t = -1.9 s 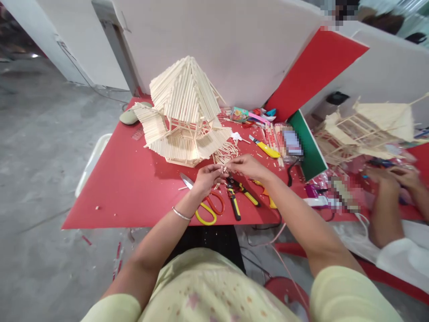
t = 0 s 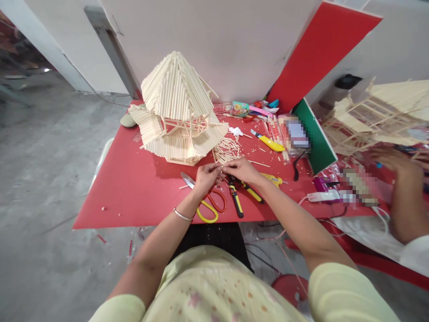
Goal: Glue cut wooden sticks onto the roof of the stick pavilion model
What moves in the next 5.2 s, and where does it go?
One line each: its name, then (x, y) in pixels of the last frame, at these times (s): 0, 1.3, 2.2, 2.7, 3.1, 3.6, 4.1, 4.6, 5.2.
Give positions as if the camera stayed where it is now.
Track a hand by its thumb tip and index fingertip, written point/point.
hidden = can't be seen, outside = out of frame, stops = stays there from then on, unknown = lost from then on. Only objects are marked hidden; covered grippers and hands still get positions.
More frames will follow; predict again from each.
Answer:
yellow hot glue gun: (273, 181) (273, 181) (298, 160) (172, 65) (153, 68) (148, 68) (149, 71) (150, 71) (152, 68)
short wooden stick: (220, 168) (222, 186) (146, 167) (120, 118) (122, 114) (133, 115) (133, 113) (136, 112) (137, 111)
left hand: (223, 168)/(224, 167) (223, 181)/(220, 184) (144, 169)/(148, 163) (121, 121)/(117, 119) (123, 115)/(123, 112) (136, 116)/(137, 116) (136, 114)/(137, 114) (138, 114)/(140, 114) (140, 116)/(140, 108)
right hand: (222, 169)/(221, 172) (230, 191)/(224, 186) (295, 192)/(292, 182) (167, 91)/(178, 46) (157, 80)/(151, 45) (150, 75)/(143, 46) (153, 76)/(142, 48) (154, 74)/(146, 46) (158, 74)/(148, 43)

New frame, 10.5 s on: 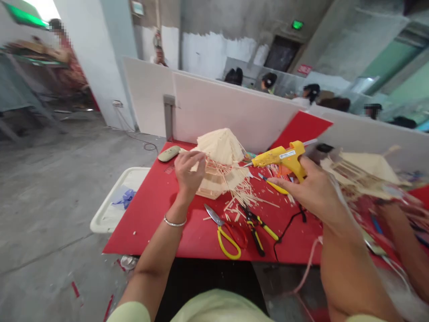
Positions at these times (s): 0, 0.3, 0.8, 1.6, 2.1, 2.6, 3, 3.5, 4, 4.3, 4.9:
yellow hot glue gun: (285, 158) (285, 208) (283, 221) stops
short wooden stick: (204, 156) (204, 155) (204, 156) (213, 161) (232, 168) (235, 169) (233, 166) stops
short wooden stick: hidden hidden hidden hidden (251, 169) (247, 170) (242, 166) (238, 165) stops
left hand: (202, 159)/(205, 156) (201, 160)/(205, 154) (201, 161)/(206, 153) (214, 161)/(216, 160) (232, 169)/(234, 168) (231, 172)/(237, 166) (227, 171)/(235, 163) (228, 170)/(235, 164) (227, 168)/(235, 164) (229, 166)/(232, 164) (230, 166)/(230, 165)
right hand: (270, 177)/(285, 161) (287, 218)/(287, 216) (253, 196)/(252, 190) (231, 169)/(231, 176) (252, 174)/(249, 170) (248, 174)/(244, 170) (244, 168)/(241, 162) (239, 166)/(236, 162) stops

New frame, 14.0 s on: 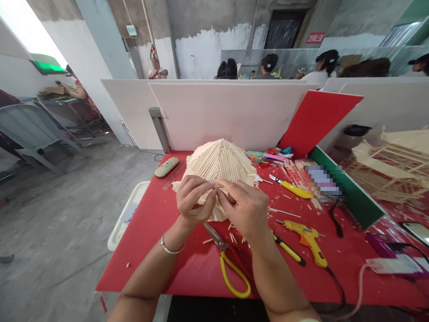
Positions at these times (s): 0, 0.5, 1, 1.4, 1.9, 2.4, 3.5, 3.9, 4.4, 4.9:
short wooden stick: (214, 186) (214, 186) (214, 186) (214, 186) (214, 186) (214, 186) (214, 186) (214, 186) (211, 186) (205, 185)
left hand: (214, 190)/(215, 187) (215, 190)/(215, 186) (214, 190)/(215, 187) (214, 190)/(216, 186) (214, 190)/(216, 186) (214, 190)/(215, 186) (214, 190)/(215, 186) (214, 190)/(215, 186) (209, 192)/(212, 184) (202, 190)/(209, 185)

